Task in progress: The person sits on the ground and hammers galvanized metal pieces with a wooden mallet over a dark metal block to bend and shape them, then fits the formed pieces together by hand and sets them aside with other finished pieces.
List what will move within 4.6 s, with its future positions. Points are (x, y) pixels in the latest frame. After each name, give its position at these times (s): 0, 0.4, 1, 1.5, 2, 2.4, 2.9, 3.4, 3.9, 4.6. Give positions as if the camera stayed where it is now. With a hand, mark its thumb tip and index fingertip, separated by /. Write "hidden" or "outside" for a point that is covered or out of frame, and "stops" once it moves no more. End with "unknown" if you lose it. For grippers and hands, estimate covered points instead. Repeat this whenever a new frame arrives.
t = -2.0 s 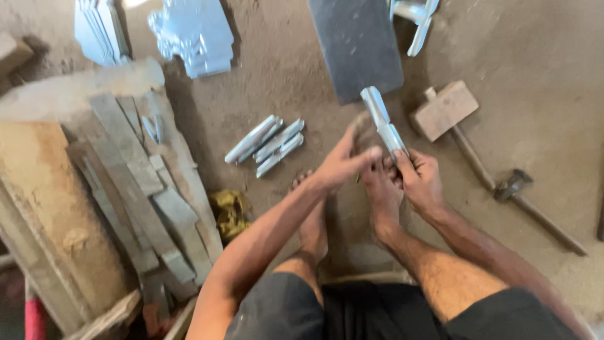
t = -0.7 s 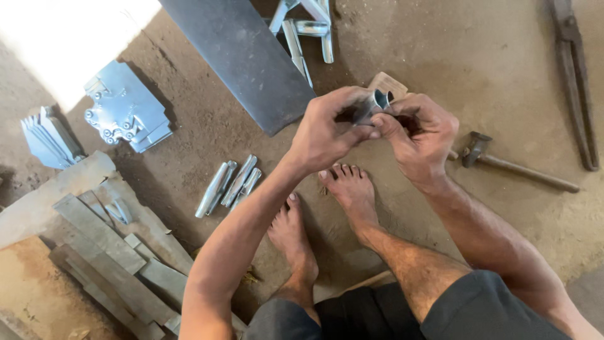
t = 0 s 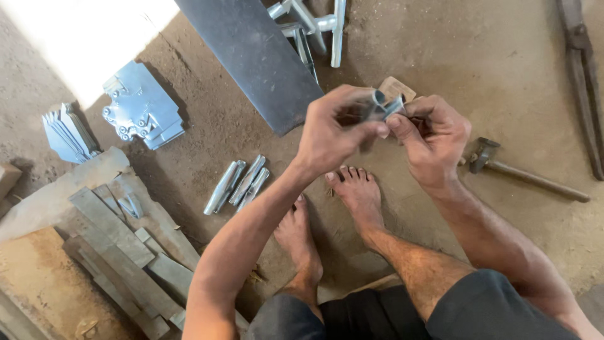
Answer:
nested curved galvanized metal pieces: (385, 108) (417, 90) (397, 89) outside stops
nested curved galvanized metal pieces: (220, 187) (220, 187) (220, 187) (220, 187) (220, 187) (220, 187) (220, 188) (285, 153) (383, 98) (325, 144)
left hand: (383, 127)/(375, 90) (349, 52)/(324, 2) (385, 118)/(389, 56) (286, 91)/(258, 55) (252, 161)/(233, 141) (261, 182)/(249, 169) (242, 182)/(232, 160) (283, 136)/(288, 111) (317, 141)/(323, 134) (337, 122)/(351, 124)
right hand: (392, 113)/(403, 116) (442, 99)/(448, 102) (423, 85)/(426, 86) (382, 42)/(397, 20) (352, 113)/(351, 106) (369, 137)/(364, 130) (360, 156)/(356, 149) (350, 163)/(341, 150) (394, 142)/(384, 151) (361, 183)/(365, 177)

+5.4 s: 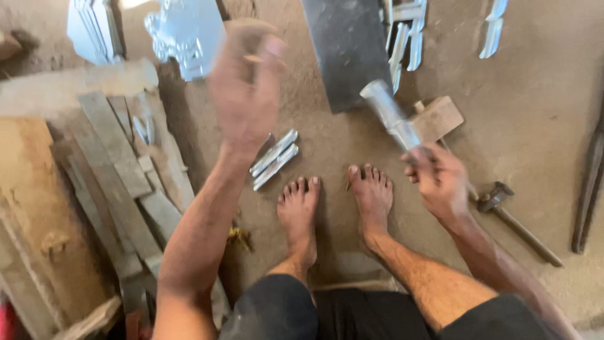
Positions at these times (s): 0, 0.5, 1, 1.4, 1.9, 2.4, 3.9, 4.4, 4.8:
nested curved galvanized metal pieces: (393, 118) (383, 128) (365, 157) (375, 158) (414, 138) (442, 114) hidden hidden hidden
nested curved galvanized metal pieces: (250, 154) (250, 154) (250, 154) (250, 154) (250, 154) (250, 154) (250, 154) (255, 149) (344, 120)
left hand: (289, 56)/(289, 51) (374, 155)/(376, 129) (365, 171)/(371, 143) (367, 170)/(369, 143) (390, 129)/(401, 90) (416, 44)/(438, 5) (342, 18)/(330, 0) (258, 150)/(248, 134) (339, 93)/(334, 89)
right hand: (414, 149)/(406, 154) (393, 162)/(390, 171) (377, 174)/(383, 157) (386, 169)/(391, 169) (418, 145)/(429, 149) (441, 119)/(452, 127) (471, 37)/(466, 43) (391, 73)/(388, 67) (370, 148)/(361, 134)

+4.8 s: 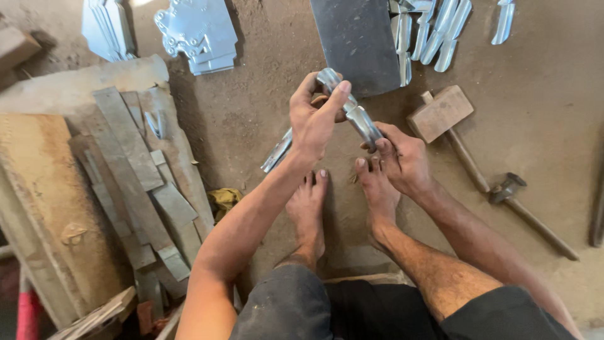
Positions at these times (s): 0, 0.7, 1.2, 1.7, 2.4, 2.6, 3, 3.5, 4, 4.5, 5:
nested curved galvanized metal pieces: (350, 110) (393, 112) (360, 133) (356, 152) (393, 118) (376, 130) (379, 127) (411, 118) (470, 99) (487, 103) (499, 98)
left hand: (345, 84)/(341, 80) (367, 135)/(366, 130) (376, 115)/(374, 124) (377, 142)/(373, 129) (378, 153)/(378, 131) (375, 136)/(379, 109) (375, 148)/(375, 114) (382, 140)/(394, 111) (440, 129)/(471, 68) (416, 60)/(417, 47) (454, 39)/(456, 31)
right hand: (377, 139)/(369, 125) (412, 145)/(402, 159) (394, 179)/(394, 160) (391, 157)/(384, 157) (402, 152)/(396, 162) (383, 162)/(375, 167) (389, 137)/(397, 121) (397, 134)/(406, 131) (441, 109)/(450, 108) (499, 109)/(494, 115) (514, 107)/(508, 114)

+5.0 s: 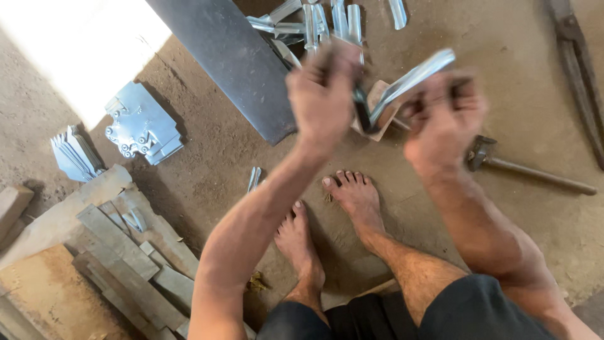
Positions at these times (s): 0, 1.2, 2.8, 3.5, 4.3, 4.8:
nested curved galvanized metal pieces: (406, 85) (355, 133) hidden hidden hidden hidden
nested curved galvanized metal pieces: (254, 179) (254, 179) (254, 179) (269, 166) (325, 115) (350, 100)
left hand: (349, 46)/(352, 36) (338, 128)/(342, 112) (240, 124)/(229, 114) (279, 165)/(261, 159) (316, 98)/(294, 92) (287, 116)/(287, 117)
right hand: (440, 78)/(438, 86) (374, 129)/(372, 126) (397, 31)/(392, 36) (316, 117)/(312, 109) (364, 132)/(358, 140) (372, 139)/(367, 149)

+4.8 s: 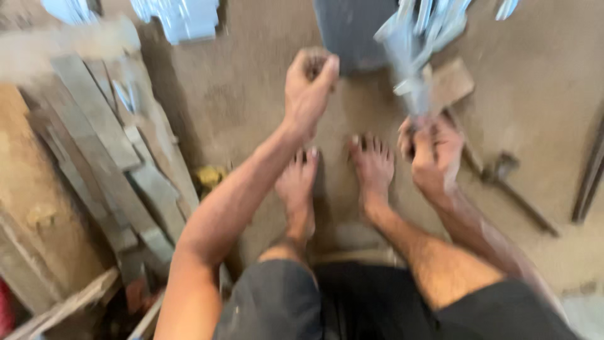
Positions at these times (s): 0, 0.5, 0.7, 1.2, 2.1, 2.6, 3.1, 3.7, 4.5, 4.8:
nested curved galvanized metal pieces: (408, 71) (354, 121) (349, 141) (392, 84) (362, 114) (365, 138) (423, 118) (426, 114) (408, 135) (496, 118)
left hand: (337, 58)/(333, 59) (365, 92)/(361, 95) (368, 138)/(355, 140) outside (373, 124)/(373, 97) (366, 158)/(366, 127) (387, 56)/(374, 3) (414, 137)/(422, 102) (410, 148)/(414, 122) (363, 21)/outside
right hand: (406, 120)/(395, 128) (367, 166)/(378, 153) (386, 133)/(386, 111) (410, 118)/(404, 124) (379, 148)/(383, 134) (374, 145)/(379, 138) (440, 123)/(449, 127) (429, 129)/(434, 136) (420, 135)/(422, 132) (516, 129)/(507, 129)

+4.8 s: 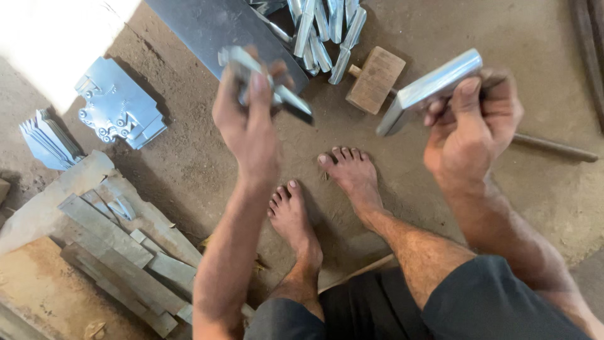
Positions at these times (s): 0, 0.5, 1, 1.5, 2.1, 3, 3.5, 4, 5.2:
nested curved galvanized metal pieces: (427, 87) (374, 85) hidden hidden hidden hidden hidden hidden hidden
nested curved galvanized metal pieces: (258, 189) (258, 189) (266, 175) (291, 134) (335, 93) (305, 153) (303, 161) (408, 123) (294, 111)
left hand: (260, 66)/(258, 42) (369, 122)/(365, 65) (279, 187)/(263, 160) (296, 112)/(293, 113) (299, 120)/(287, 111) (343, 139)/(328, 146) (334, 180)/(322, 171) unknown
right hand: (454, 87)/(447, 89) (400, 71)/(403, 72) (394, 59)/(396, 45) (344, 149)/(337, 136) (346, 127)/(342, 127) (348, 136)/(342, 113) (355, 157)/(344, 150) (380, 116)/(376, 130) (318, 100)/(319, 92)

